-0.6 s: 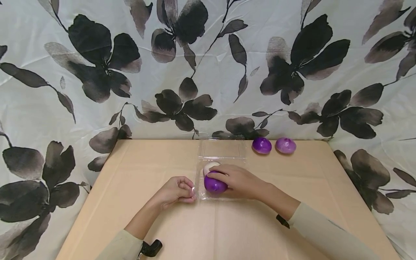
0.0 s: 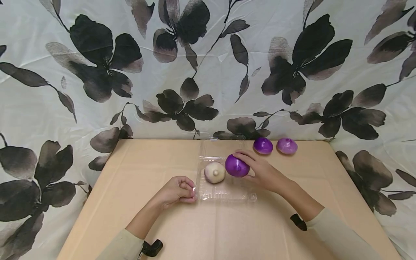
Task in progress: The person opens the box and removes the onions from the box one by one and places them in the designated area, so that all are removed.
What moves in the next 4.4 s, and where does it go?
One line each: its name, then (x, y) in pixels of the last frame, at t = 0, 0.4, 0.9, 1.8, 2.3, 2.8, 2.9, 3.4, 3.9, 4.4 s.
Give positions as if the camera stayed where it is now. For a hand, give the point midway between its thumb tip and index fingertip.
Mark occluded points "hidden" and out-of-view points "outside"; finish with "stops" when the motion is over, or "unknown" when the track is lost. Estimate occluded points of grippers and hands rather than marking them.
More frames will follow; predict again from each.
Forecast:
dark purple onion: (237, 165) (255, 158) (266, 163) (267, 166) (266, 163) (267, 164) (266, 164) (266, 167) stops
right hand: (237, 167) (255, 160) (267, 164) (267, 165) (267, 162) (267, 164) (267, 164) (266, 167) (267, 166) (254, 162)

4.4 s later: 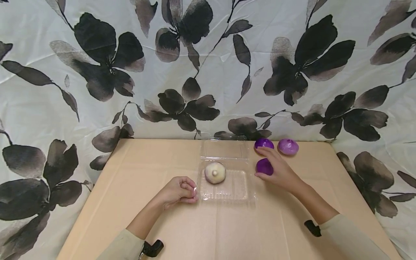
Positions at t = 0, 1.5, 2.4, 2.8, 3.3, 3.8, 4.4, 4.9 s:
white onion: (215, 173) (214, 173) (211, 178) (212, 176) (220, 169) (237, 158) (274, 153) (292, 166)
right hand: (256, 162) (212, 174) (207, 180) (209, 177) (217, 170) (235, 160) (272, 154) (290, 166)

